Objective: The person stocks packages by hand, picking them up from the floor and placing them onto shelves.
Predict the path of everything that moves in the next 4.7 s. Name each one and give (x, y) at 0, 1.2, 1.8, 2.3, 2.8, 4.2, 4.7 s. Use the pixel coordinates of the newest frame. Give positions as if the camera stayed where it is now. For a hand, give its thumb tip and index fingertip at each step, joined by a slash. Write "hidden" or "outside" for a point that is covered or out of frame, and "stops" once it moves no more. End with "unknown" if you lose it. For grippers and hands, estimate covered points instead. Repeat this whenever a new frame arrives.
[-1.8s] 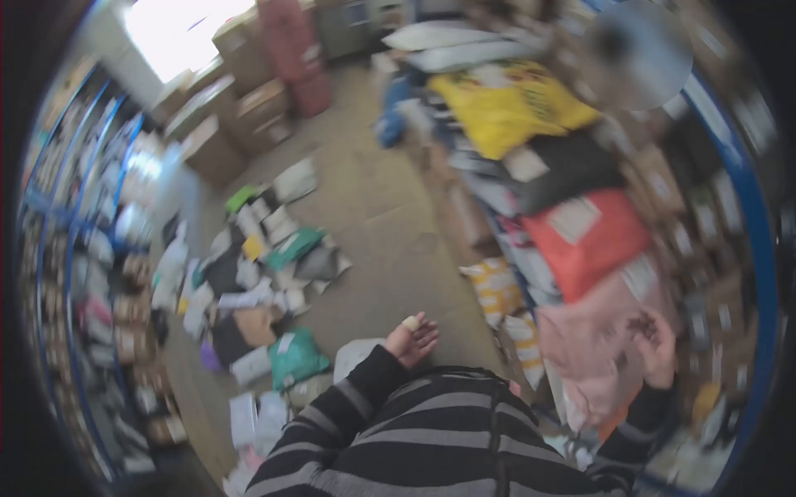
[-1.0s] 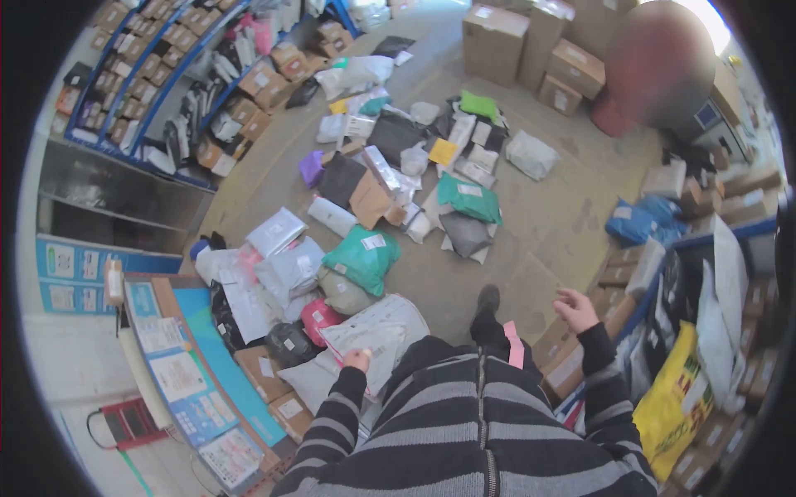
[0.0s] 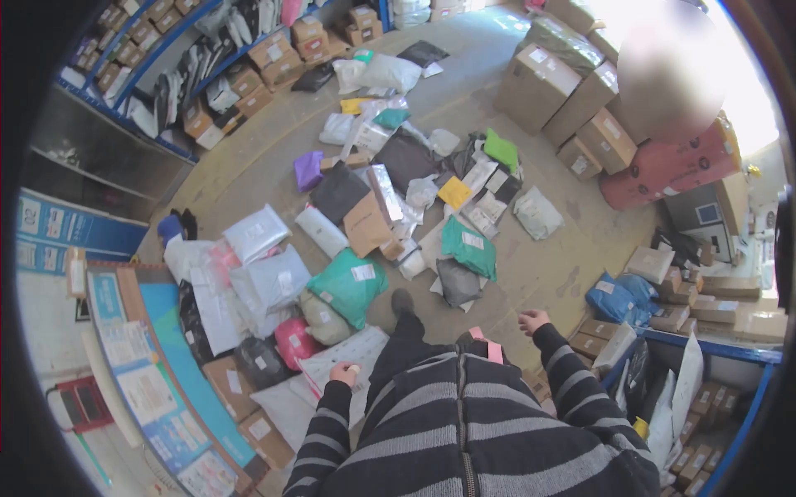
large light gray poly mailer: (391, 73) (391, 73) (391, 73) (391, 73) (391, 73) (383, 55) (402, 8)
left hand: (359, 366)/(355, 368) (461, 232)/(454, 239) (480, 176)/(474, 182) (439, 90)/(433, 97) (437, 30)/(440, 36) (451, 54)/(459, 50) (455, 20)/(440, 29)
right hand: (522, 315)/(523, 316) (594, 218)/(592, 223) (599, 180)/(598, 188) (549, 97)/(548, 100) (452, 23)/(454, 27) (403, 49)/(409, 47) (419, 9)/(424, 12)

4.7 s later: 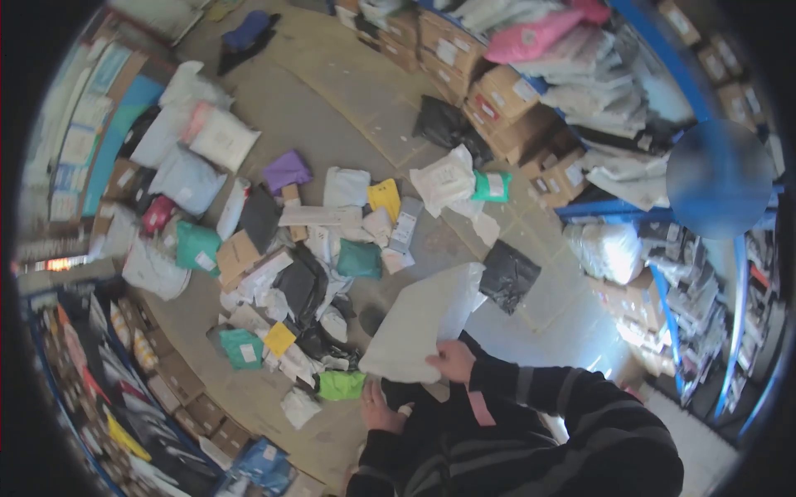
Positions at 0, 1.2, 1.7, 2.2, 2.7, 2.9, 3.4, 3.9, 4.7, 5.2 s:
large light gray poly mailer: (420, 323) (289, 483) outside outside outside (150, 484) (86, 412) (70, 330) (44, 288) (43, 306)
left hand: (408, 406)/(374, 383) outside outside outside outside outside (89, 433)/(90, 431) (71, 357)/(74, 358) (59, 318)/(59, 316) (60, 325)/(61, 322)
right hand: (425, 353)/(431, 357) (303, 475)/(277, 465) (223, 482)/(209, 480) outside/(239, 494) (183, 479)/(194, 483) (163, 458)/(172, 466) (96, 410)/(103, 419) (73, 338)/(77, 337) (33, 290)/(33, 282) (37, 307)/(39, 307)

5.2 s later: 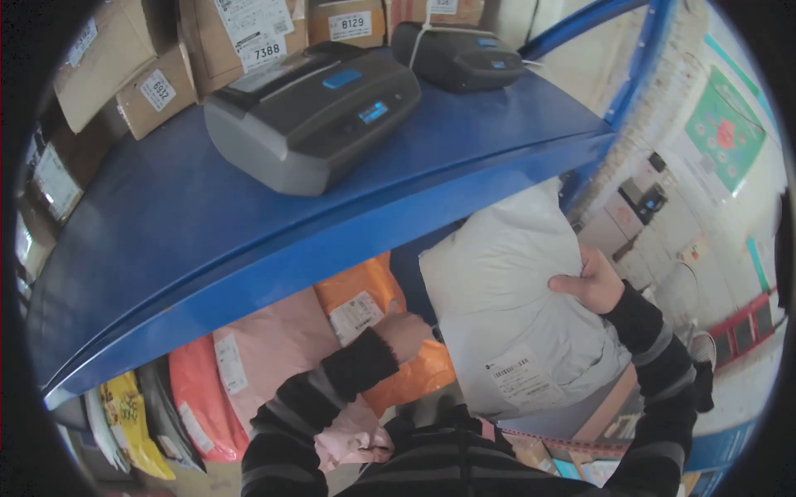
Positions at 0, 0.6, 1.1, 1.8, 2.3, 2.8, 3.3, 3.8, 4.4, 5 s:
large light gray poly mailer: (520, 304) (445, 280) (440, 277) outside hidden hidden hidden hidden hidden hidden
orange poly mailer: (379, 326) (413, 302) (412, 307) outside hidden hidden hidden hidden hidden hidden
left hand: (401, 336)/(408, 347) (411, 350)/(428, 341) (447, 365)/(445, 345) outside outside outside outside outside outside outside
right hand: (550, 280)/(535, 252) (474, 249)/(468, 246) (474, 245)/(478, 234) outside outside outside outside outside outside outside

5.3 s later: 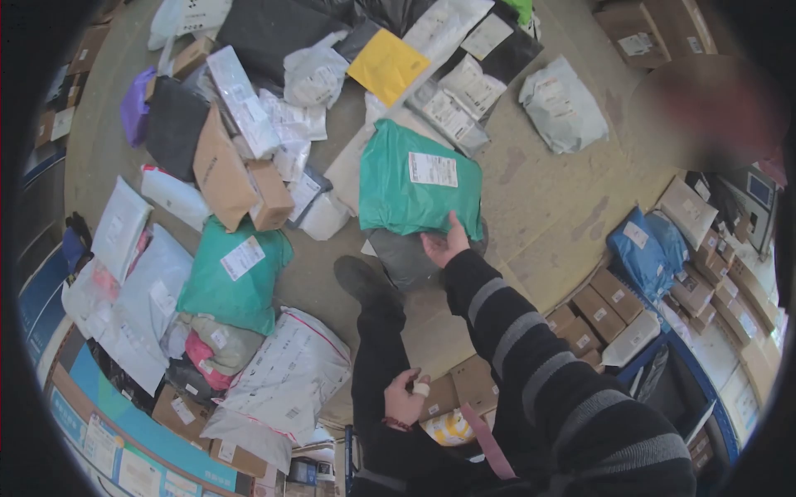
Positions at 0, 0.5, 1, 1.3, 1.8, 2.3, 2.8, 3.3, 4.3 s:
green poly mailer with white label: (420, 183) (444, 221) (435, 317) (404, 309) (382, 302) (388, 291) (397, 294) (367, 334) outside
pale beige padded mailer: (356, 164) (356, 164) (356, 164) (356, 164) (388, 166) (389, 172) (386, 172) (479, 138) hidden
white padded mailer: hidden hidden (411, 190) (411, 190) (411, 190) (426, 204) (403, 205) (416, 170) hidden
left hand: (426, 378)/(421, 371) (410, 343)/(403, 335) (393, 336)/(379, 286) (373, 330)/(351, 303) (370, 330)/(331, 306) (373, 319)/(338, 294) (377, 321)/(341, 291) (323, 368)/(287, 332) outside
right hand: (450, 211)/(439, 231) (485, 217)/(490, 215) (479, 336)/(454, 299) (436, 203)/(425, 205) (420, 164)/(435, 162) (421, 187)/(429, 192) (405, 191)/(415, 177) (494, 206)/(502, 185) unknown

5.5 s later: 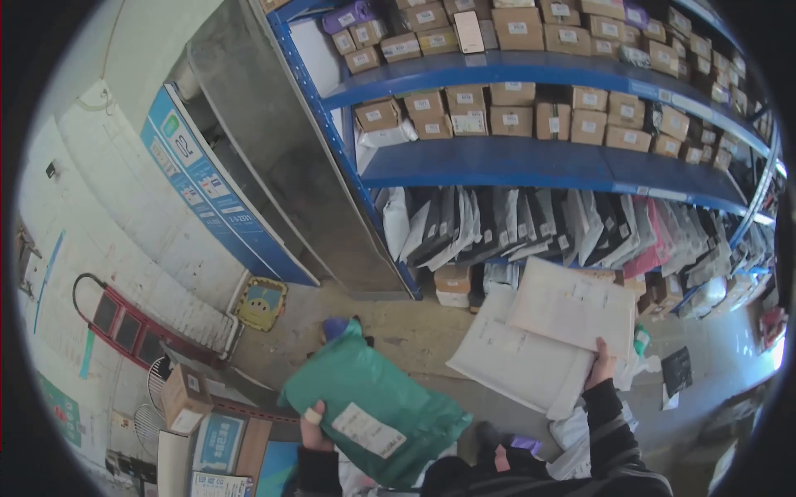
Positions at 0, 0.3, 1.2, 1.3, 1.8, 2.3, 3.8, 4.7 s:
green poly mailer with white label: (373, 408) (377, 296) (408, 189) (406, 187) (396, 155) (400, 156) (393, 159) (399, 167)
pale beige padded mailer: (573, 307) (571, 218) (497, 158) (499, 158) (500, 159) (514, 160) (534, 165) (534, 165)
white padded mailer: (520, 354) (510, 261) (453, 158) (455, 160) (453, 157) (456, 147) (449, 148) (447, 154)
left hand: (320, 401)/(318, 388) (325, 262)/(327, 266) (388, 144)/(385, 160) (388, 144)/(386, 155) (417, 177)/(417, 154) (450, 192)/(458, 171) (399, 172)/(401, 169) (424, 188)/(420, 160)
right hand: (601, 340)/(606, 333) (600, 254)/(605, 251) (484, 160)/(503, 174) (484, 163)/(500, 175) (489, 157)/(500, 170) (511, 166)/(519, 182) (475, 163)/(491, 167) (478, 182)/(480, 193)

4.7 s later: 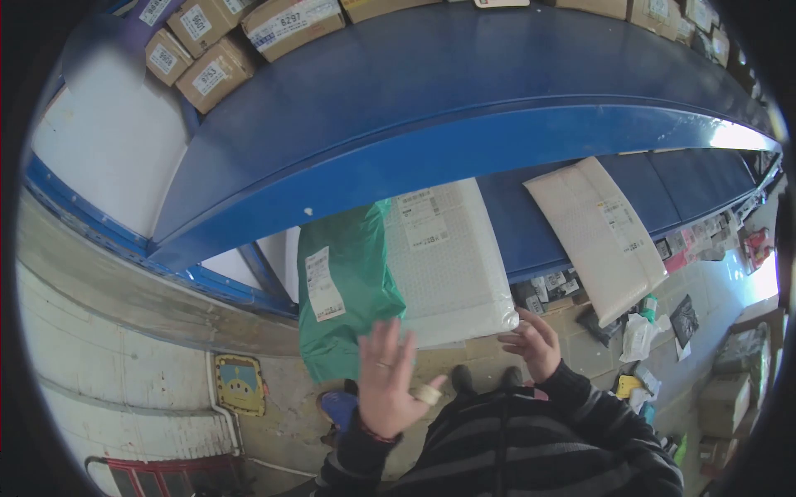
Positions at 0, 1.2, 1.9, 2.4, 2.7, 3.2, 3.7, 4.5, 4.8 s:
pale beige padded mailer: (597, 236) (553, 237) (541, 242) (559, 259) (559, 259) hidden hidden hidden hidden
white padded mailer: (448, 263) (481, 253) (480, 249) (516, 265) hidden hidden hidden hidden hidden
left hand: (437, 374)/(410, 329) (494, 326)/(518, 309) (490, 337)/(513, 312) (579, 378)/(579, 368) (541, 396)/(553, 382) (584, 413)/(593, 402) (635, 442)/(637, 432) (660, 419)/(659, 413) (664, 413)/(662, 408)
right hand: (526, 322)/(515, 309) (540, 300)/(534, 295) (512, 325)/(503, 299) (558, 360)/(552, 346) (594, 425)/(594, 420) outside/(551, 495) (596, 490)/(590, 489) (602, 477)/(596, 477) (612, 474)/(607, 473)

